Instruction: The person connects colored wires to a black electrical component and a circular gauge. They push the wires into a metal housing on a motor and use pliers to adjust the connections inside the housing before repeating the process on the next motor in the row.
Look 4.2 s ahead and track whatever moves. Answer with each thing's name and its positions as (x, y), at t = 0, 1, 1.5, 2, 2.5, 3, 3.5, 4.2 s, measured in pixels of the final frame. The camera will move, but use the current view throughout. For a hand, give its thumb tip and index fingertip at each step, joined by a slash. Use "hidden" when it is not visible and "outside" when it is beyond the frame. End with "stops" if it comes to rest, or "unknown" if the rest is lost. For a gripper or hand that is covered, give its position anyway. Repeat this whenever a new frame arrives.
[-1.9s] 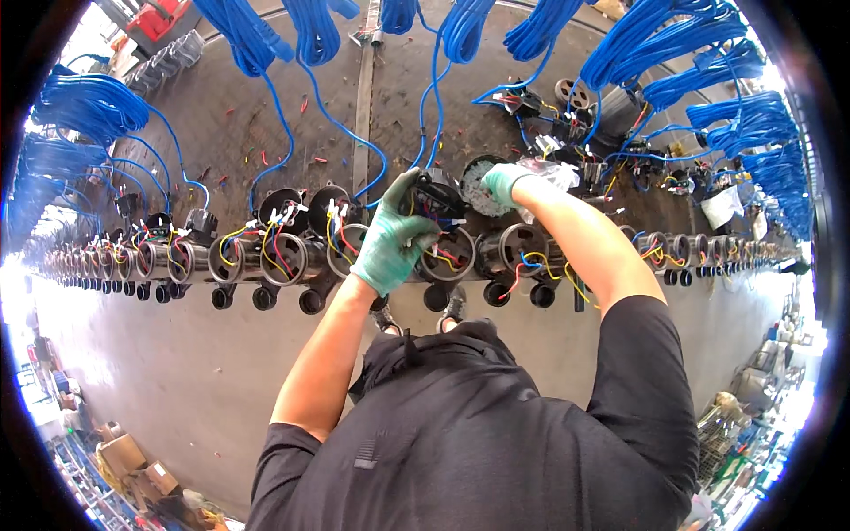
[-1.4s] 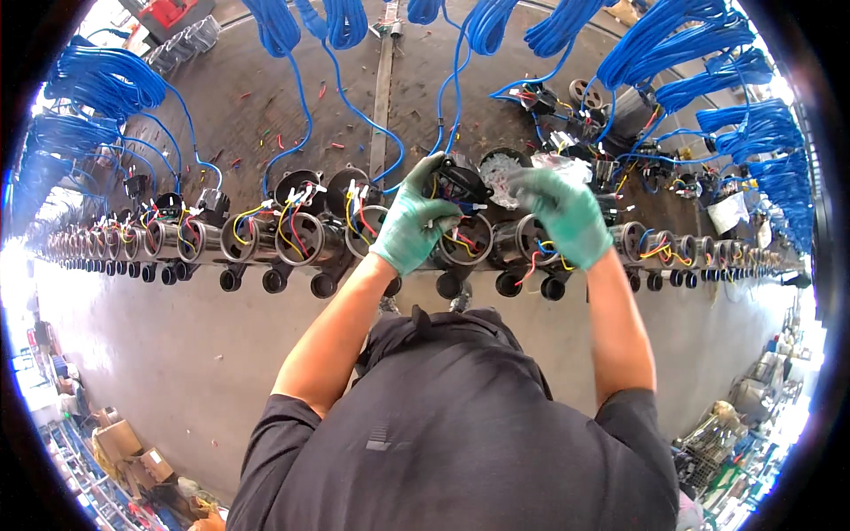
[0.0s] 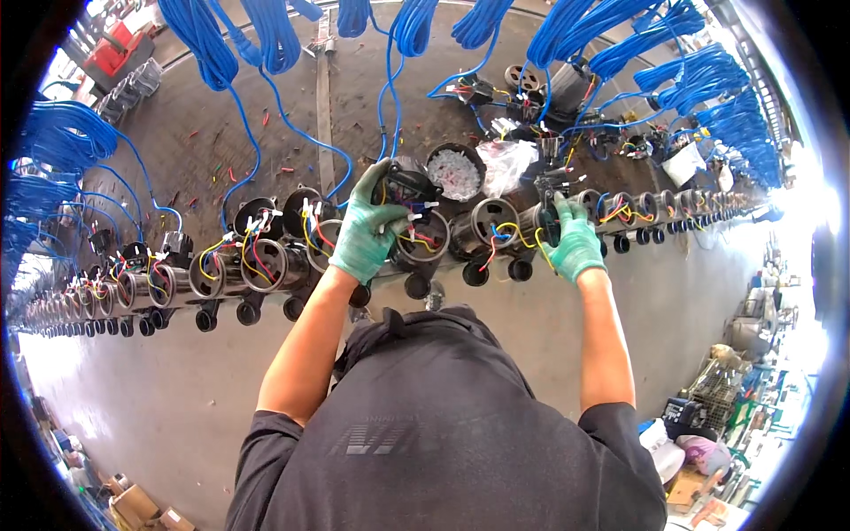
dark-handled crimping pliers: (550, 219) (437, 236) (438, 231) (593, 208) (646, 209) (654, 216) stops
black round motor cap with wires: (406, 187) (408, 188) (411, 185) (397, 183) (388, 181) (425, 185) stops
small clear wire connector cap: (414, 216) (412, 215) (416, 207) (419, 200) (402, 194) (423, 194) hidden hidden
left hand: (410, 226)/(412, 211) (413, 226)/(415, 207) (409, 227)/(413, 210) (400, 209)/(403, 202) (397, 198)/(382, 182) (403, 192)/(399, 173) (562, 256)/(555, 240) (770, 180)/(762, 164)
right hand: (547, 243)/(562, 191) (451, 263)/(449, 212) (452, 262)/(450, 211) (578, 222)/(603, 181) (637, 207)/(651, 195) (731, 217)/(729, 209) (784, 298)/(787, 279) unknown

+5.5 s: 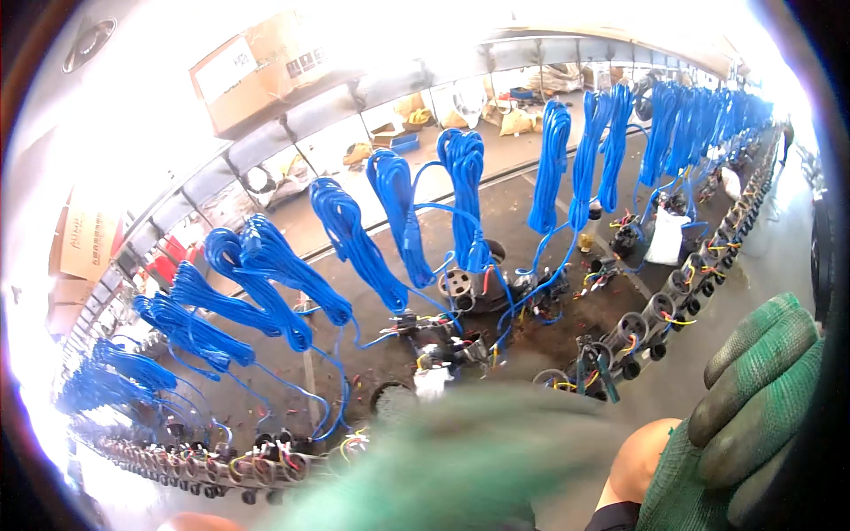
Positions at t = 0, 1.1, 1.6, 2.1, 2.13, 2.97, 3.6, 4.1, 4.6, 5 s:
black round motor cap with wires: (343, 428) (343, 428) (343, 428) (370, 424) (361, 432) (368, 432) (368, 433) (370, 437) (356, 446) (356, 446)
black round motor cap with red, yellow and teal wires: hidden hidden hidden hidden hidden (432, 364) (432, 364) (422, 365) (362, 407) (318, 461)
white plastic bag: (432, 381) (432, 381) (432, 381) (432, 381) (432, 381) (439, 396) (542, 358) (531, 364) (516, 372) (498, 381)
left hand: (387, 428)/(384, 371) (145, 432)/(139, 402) (298, 447)/(294, 436) (350, 429)/(343, 419) (357, 425)/(350, 415) (368, 436)/(368, 428) (368, 440)/(368, 433) (361, 438)/(360, 429) (352, 442)/(340, 423) (321, 467)/(316, 435)

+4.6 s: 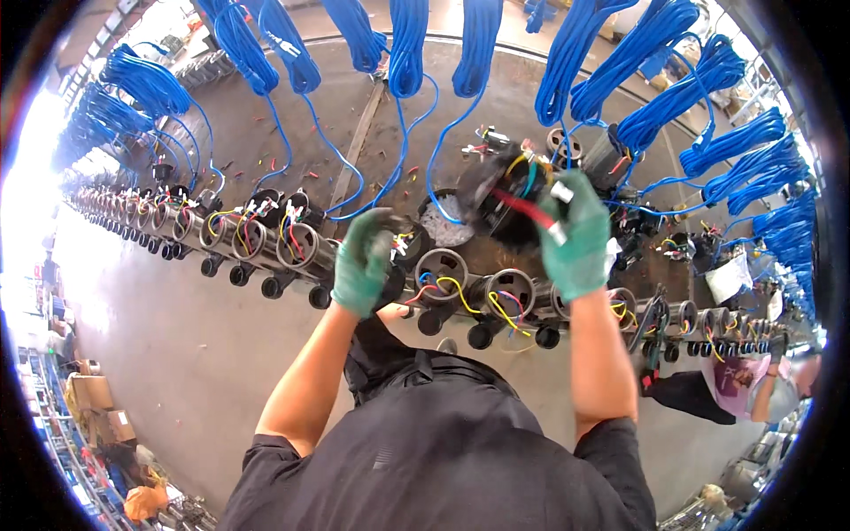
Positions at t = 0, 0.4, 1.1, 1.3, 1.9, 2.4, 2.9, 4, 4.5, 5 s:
black round motor cap with red, yellow and teal wires: (507, 196) (354, 252) (417, 240) (443, 242) (459, 263) (460, 281) (446, 273) (429, 277) (433, 269) (417, 231)
black bowl of clear wire connectors: (446, 219) (446, 219) (503, 239) stops
left hand: (394, 241)/(390, 209) (342, 261)/(350, 212) (405, 242)/(403, 194) (434, 240)/(430, 198) (442, 254)/(440, 217) (431, 268)/(429, 224) (418, 275)/(421, 226) (405, 261)/(404, 227) (421, 238)/(424, 220) (397, 226)/(404, 217)
right hand: (540, 197)/(548, 183) (466, 240)/(462, 227) (537, 241)/(537, 241) (526, 240)/(524, 234) (485, 257)/(486, 239) (533, 230)/(531, 242) (457, 261)/(470, 252) (472, 249)/(471, 251) (416, 222)/(432, 221) (452, 332)/(461, 304)

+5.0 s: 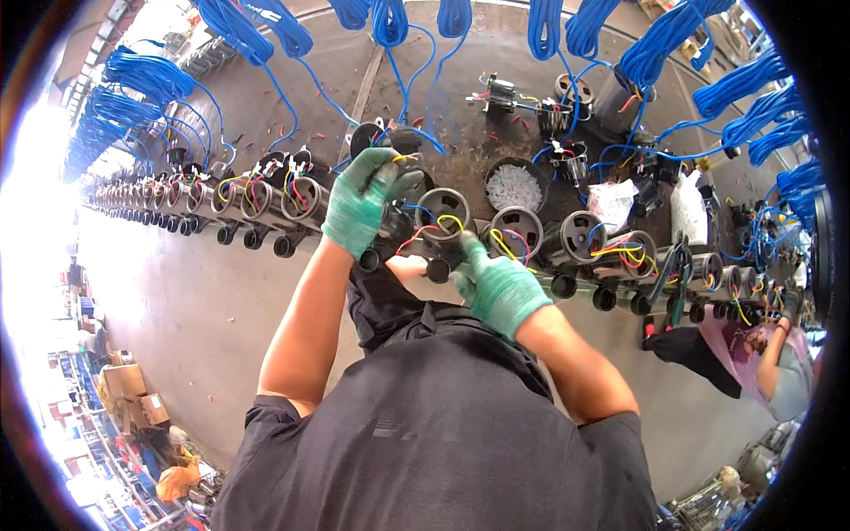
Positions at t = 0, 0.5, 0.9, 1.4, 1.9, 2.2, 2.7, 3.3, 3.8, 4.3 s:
black round motor cap with red, yellow and teal wires: (402, 162) (413, 154) (460, 158) (461, 163) (441, 161) (430, 164) (430, 164) (425, 164) (422, 165) (417, 164)
yellow motor lead wire: (454, 223) (457, 232) (461, 195) (439, 191) (415, 194) (411, 195) hidden hidden (413, 190) (411, 184)
left hand: (391, 166)/(398, 157) (428, 185)/(430, 174) (448, 201)/(450, 190) (445, 206)/(454, 196) (443, 221)/(447, 210) (440, 218)/(446, 209) (438, 216)/(446, 202) (436, 215)/(443, 203) (438, 214)/(445, 200) (435, 208)/(439, 197)
right hand: (457, 275)/(467, 246) (472, 251)/(474, 245) (471, 209)/(470, 198) (461, 209)/(464, 203) (453, 215)/(448, 223) (462, 222)/(459, 202) (453, 215)/(445, 221) (446, 210)/(439, 227) (454, 221)/(447, 197) (531, 171)/(524, 167)

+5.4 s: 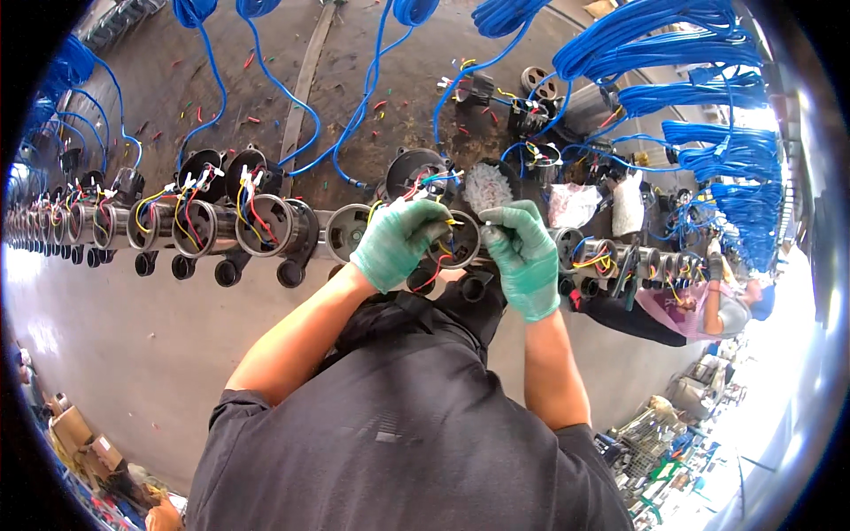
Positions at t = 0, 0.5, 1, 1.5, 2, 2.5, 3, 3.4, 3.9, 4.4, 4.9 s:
dark-handled crimping pliers: (628, 269) (628, 269) (628, 269) (628, 264) (627, 268) (481, 257) (461, 247) (459, 248) (584, 227) (579, 252) (579, 252)
small clear wire connector cap: (487, 226) (450, 223) (444, 224) (438, 224) (450, 219) (446, 218) (444, 219) (450, 228) (458, 240) (458, 247) (427, 224)
yellow motor lead wire: (450, 223) hidden hidden hidden (440, 239) hidden hidden hidden (443, 213) (442, 213) hidden
left hand: (441, 229)/(447, 216) (438, 229)/(446, 219) (425, 235)/(437, 223) (427, 227)/(434, 219) (439, 227)/(443, 215) (437, 225)/(441, 215) (436, 228)/(438, 214) (432, 232)/(441, 219) (440, 241)/(452, 230) (439, 251)/(453, 239) (442, 238)/(432, 219)
right hand: (487, 230)/(486, 216) (457, 230)/(457, 222) (447, 234)/(451, 238) (623, 261)/(644, 251) (614, 276)/(639, 246) (485, 284)/(496, 227) (458, 276)/(473, 219) (453, 277)/(467, 223) (566, 239)/(593, 214) (498, 217)/(512, 179) (467, 218)/(467, 209)

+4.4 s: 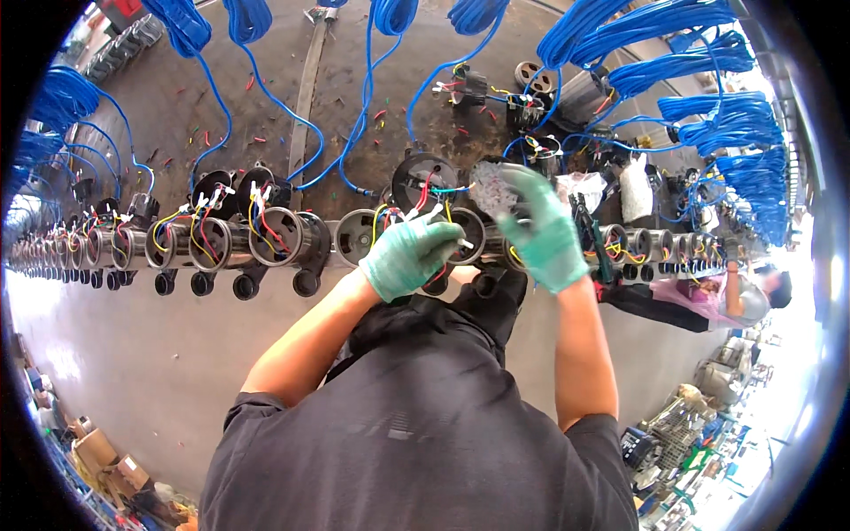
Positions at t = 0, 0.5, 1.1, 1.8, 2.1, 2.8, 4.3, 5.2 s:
small clear wire connector cap: (466, 244) (434, 224) hidden hidden hidden hidden hidden hidden
blue motor lead wire: hidden hidden hidden hidden hidden (466, 259) (468, 223) (465, 233)
left hand: (448, 250)/(460, 236) (450, 236)/(438, 218) (444, 222)/(461, 206) (439, 213)/(449, 204) (441, 212)/(449, 201) (446, 216)/(454, 204) (454, 232)/(463, 214) (444, 233)/(460, 221)
right hand: (503, 212)/(513, 173) (473, 215)/(472, 206) (459, 222)/(468, 220) (447, 270)/(445, 245) (453, 269)/(447, 250) (480, 270)/(492, 265) (470, 228)/(477, 227) (482, 221)/(475, 223)

